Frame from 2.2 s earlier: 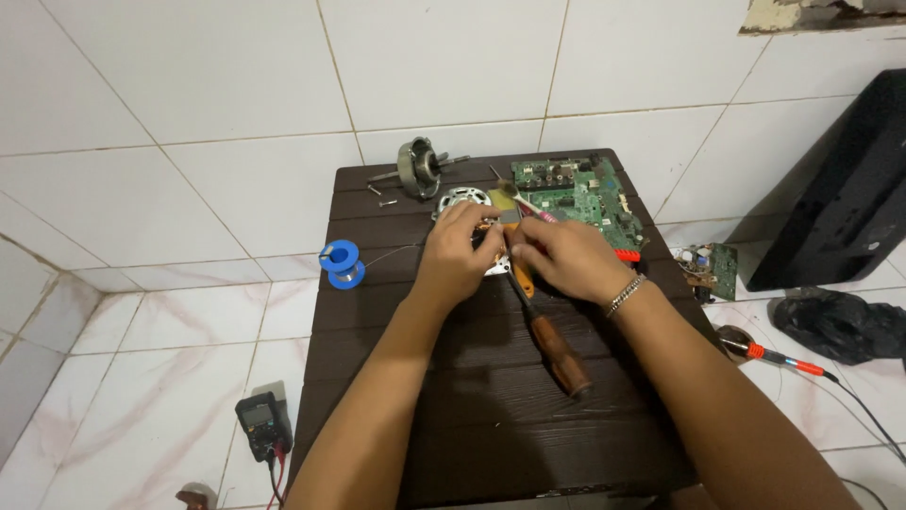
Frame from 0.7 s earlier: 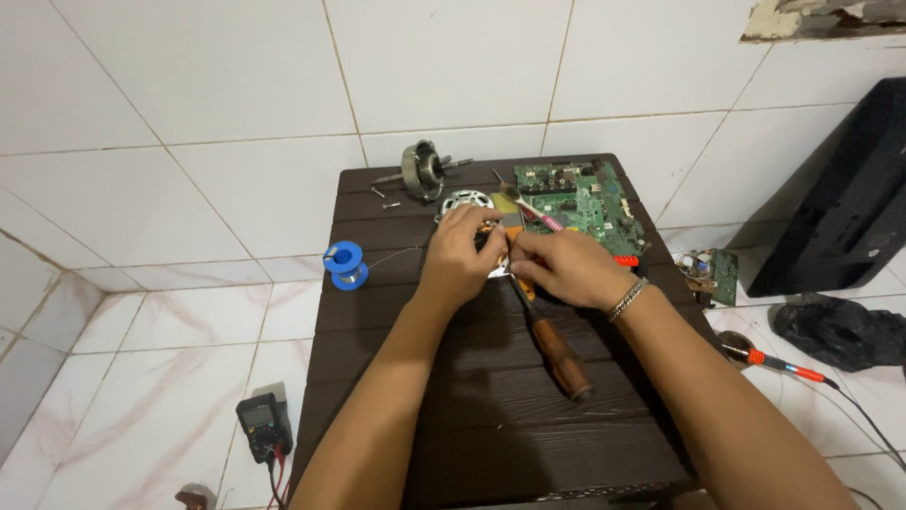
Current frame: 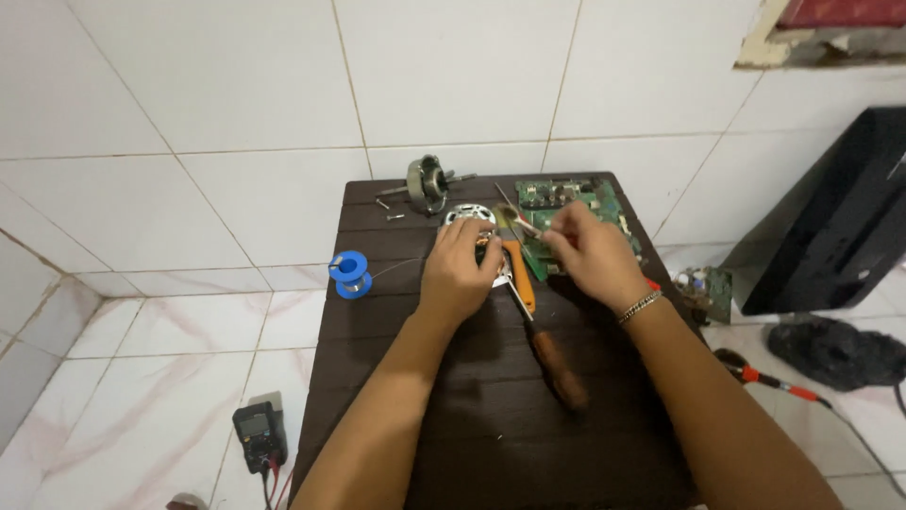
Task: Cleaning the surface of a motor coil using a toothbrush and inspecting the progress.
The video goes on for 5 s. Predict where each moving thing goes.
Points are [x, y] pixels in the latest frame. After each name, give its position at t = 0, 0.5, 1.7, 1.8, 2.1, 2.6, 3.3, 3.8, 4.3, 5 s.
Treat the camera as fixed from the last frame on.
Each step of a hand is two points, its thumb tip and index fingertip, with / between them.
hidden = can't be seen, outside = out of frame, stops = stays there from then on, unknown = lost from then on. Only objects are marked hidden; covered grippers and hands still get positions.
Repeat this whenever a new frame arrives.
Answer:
copper-wound motor stator coil: [478, 249] [475, 245] [426, 219] [431, 221] [425, 221] [440, 223] [424, 214] [457, 227] [464, 230] [464, 230]
pink and white toothbrush: [542, 235] [546, 239] [492, 249] [494, 241] [491, 247] [494, 244] [518, 227] [520, 228] [532, 214] [526, 235]
left hand: [496, 238]/[494, 229] [493, 234]/[483, 225] [454, 234]/[394, 181] [458, 234]/[399, 182] [450, 234]/[392, 184] [470, 237]/[415, 186] [474, 217]/[396, 186] [486, 246]/[431, 180] [484, 258]/[439, 186] [490, 258]/[427, 178]
right hand: [546, 237]/[558, 231] [562, 242]/[568, 237] [504, 266]/[495, 246] [500, 258]/[496, 238] [499, 264]/[492, 250] [504, 262]/[497, 244] [522, 244]/[516, 221] [527, 241]/[520, 224] [539, 227]/[534, 214] [534, 244]/[528, 229]

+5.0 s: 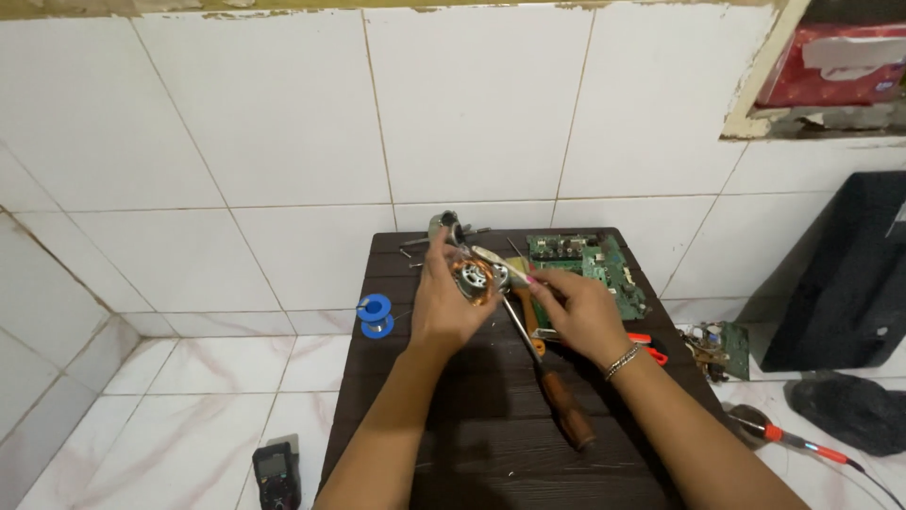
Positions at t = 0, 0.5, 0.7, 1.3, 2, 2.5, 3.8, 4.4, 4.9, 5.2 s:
copper-wound motor stator coil: [474, 276] [485, 283] [480, 276] [473, 271] [469, 272] [459, 261] [483, 268] [483, 266] [495, 272] [494, 273]
pink and white toothbrush: [528, 280] [534, 271] [538, 270] [531, 266] [515, 283] [502, 302] [524, 284] [530, 270] [527, 282] [522, 279]
left hand: [497, 302]/[442, 229] [499, 313]/[466, 232] [510, 300]/[452, 227] [426, 244]/[479, 251] [482, 260]/[441, 252] [498, 276]/[414, 222] [531, 286]/[438, 225] [529, 290]/[421, 220] [542, 292]/[437, 221] [539, 293]/[431, 221]
right hand: [537, 290]/[531, 276] [544, 280]/[542, 268] [547, 278]/[545, 267] [540, 277]/[535, 264] [521, 289]/[529, 285] [515, 311]/[521, 329] [528, 290]/[527, 283] [526, 293]/[518, 283] [525, 295]/[525, 284] [526, 290]/[527, 287]

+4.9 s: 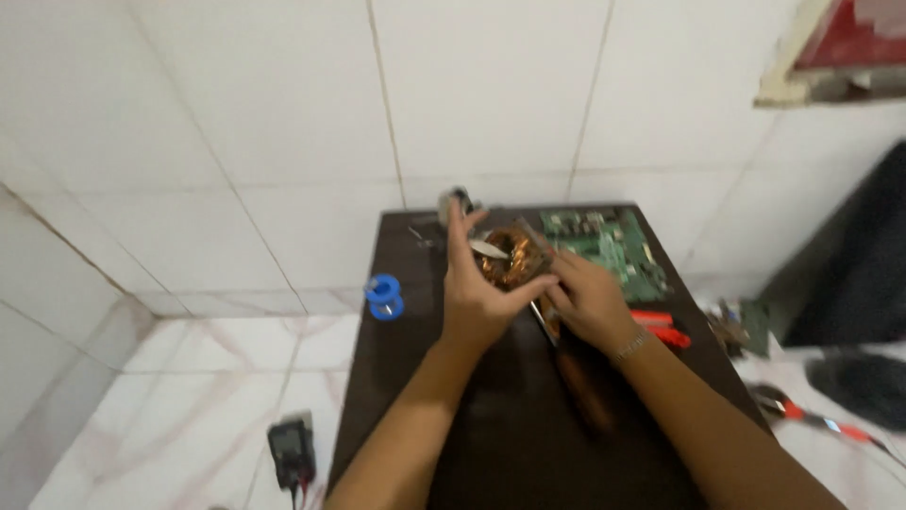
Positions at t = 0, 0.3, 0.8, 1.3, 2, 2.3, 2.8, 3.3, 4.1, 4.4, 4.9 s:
copper-wound motor stator coil: [511, 256] [509, 258] [501, 256] [500, 255] [498, 263] [493, 257] [502, 260] [493, 250] [496, 257] [509, 263] [495, 260]
pink and white toothbrush: [544, 266] [538, 263] [531, 264] [537, 265] [536, 269] [536, 267] [540, 267] [519, 264] [529, 264] stops
left hand: [561, 278]/[449, 202] [558, 279]/[443, 203] [548, 275]/[434, 208] [539, 269]/[452, 222] [536, 277]/[435, 224] [537, 271]/[444, 222] [540, 279]/[444, 215] [533, 264]/[437, 198] [544, 274]/[442, 200] [554, 284]/[456, 203] [542, 282]/[444, 206]

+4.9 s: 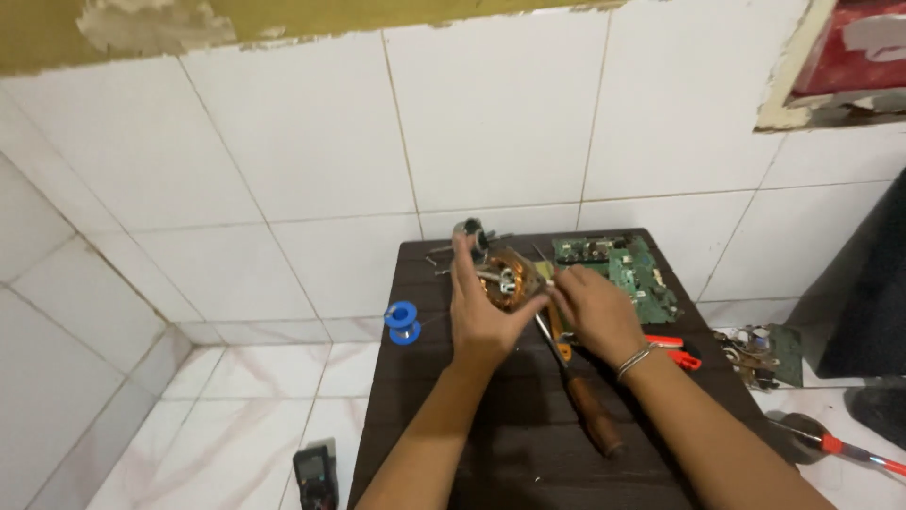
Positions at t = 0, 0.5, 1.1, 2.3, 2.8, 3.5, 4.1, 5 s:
copper-wound motor stator coil: [507, 280] [504, 277] [505, 274] [490, 277] [496, 279] [440, 265] [480, 279] [487, 290]
left hand: [553, 301]/[459, 231] [548, 296]/[456, 232] [553, 289]/[454, 231] [525, 294]/[462, 228] [524, 301]/[471, 233] [485, 273]/[403, 237] [437, 243]/[468, 246] [474, 250]/[481, 266]
right hand: [550, 292]/[562, 289] [558, 287]/[568, 284] [547, 286]/[555, 286] [538, 290]/[543, 298] [546, 288]/[559, 301] [554, 290]/[564, 301] [552, 286]/[554, 291] [545, 289]/[561, 289]

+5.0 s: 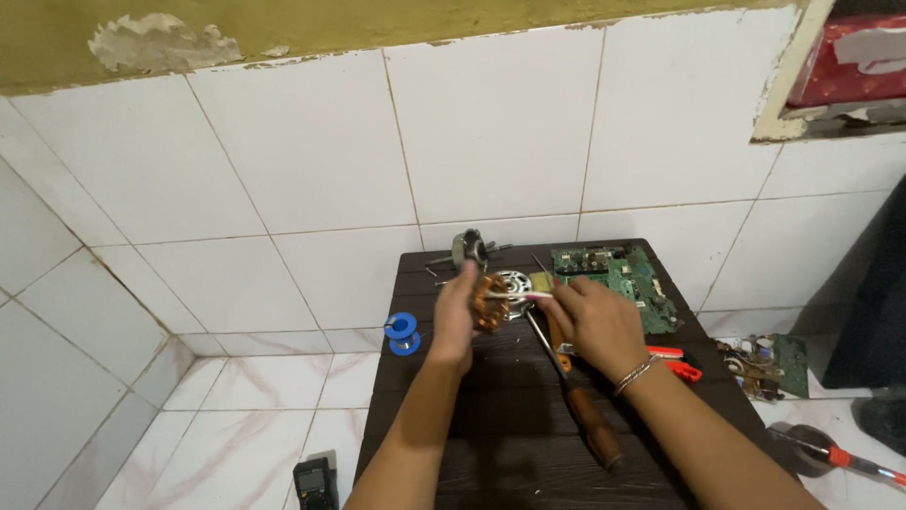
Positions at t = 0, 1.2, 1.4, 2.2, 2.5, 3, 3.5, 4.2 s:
copper-wound motor stator coil: [486, 302] [472, 294] [456, 290] [478, 298] [469, 292] [462, 284] [468, 296] [449, 288]
pink and white toothbrush: [534, 296] [521, 323] [518, 321] [518, 334] [508, 324] [510, 323] [511, 334] [554, 303]
left hand: [472, 263]/[480, 278] [449, 262]/[439, 254] [428, 253]/[427, 244] [461, 259]/[445, 259] [444, 265]/[455, 259] [436, 263]/[441, 247] [432, 268]/[448, 260] [396, 262]/[439, 267]
right hand: [543, 300]/[559, 300] [525, 327]/[543, 339] [532, 326]/[546, 342] [522, 334]/[534, 356] [515, 329]/[515, 326] [520, 331]/[539, 349] [521, 342]/[542, 364] [567, 303]/[574, 304]

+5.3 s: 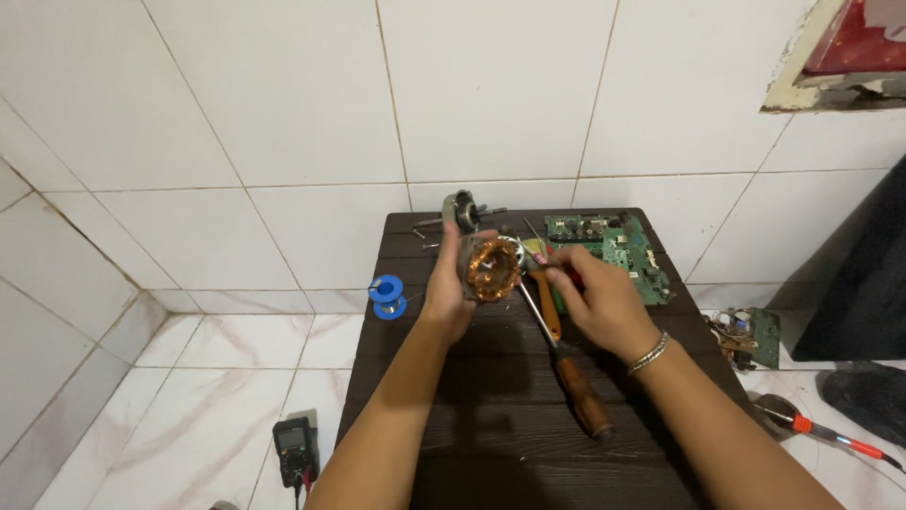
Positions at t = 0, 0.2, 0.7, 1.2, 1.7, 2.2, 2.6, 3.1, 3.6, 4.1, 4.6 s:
copper-wound motor stator coil: [490, 268] [496, 274] [501, 278] [505, 279] [529, 276] [530, 277] [534, 255] [523, 245] [493, 262] [495, 268] [502, 265]
red utility knife: [576, 282] [589, 275] [592, 276] [595, 277] [598, 278] [602, 292] [621, 307] [613, 314] [611, 329] [609, 345] [606, 360]
left hand: [444, 221]/[494, 229] [471, 234]/[502, 242] [473, 234]/[514, 250] [481, 234]/[517, 246] [576, 301]/[511, 222] [555, 287]/[532, 247] [570, 298]/[525, 234] [504, 238]/[514, 225] [475, 230]/[480, 235] [487, 231]/[490, 244] [509, 236]/[495, 242]
right hand: [552, 276]/[554, 266] [563, 262]/[565, 253] [561, 270]/[560, 263] [556, 271]/[555, 266] [560, 264]/[565, 250] [536, 305]/[541, 251] [559, 278]/[572, 227] [547, 280]/[569, 224] [564, 270]/[552, 275] [545, 271]/[541, 270] [552, 269]/[547, 273]

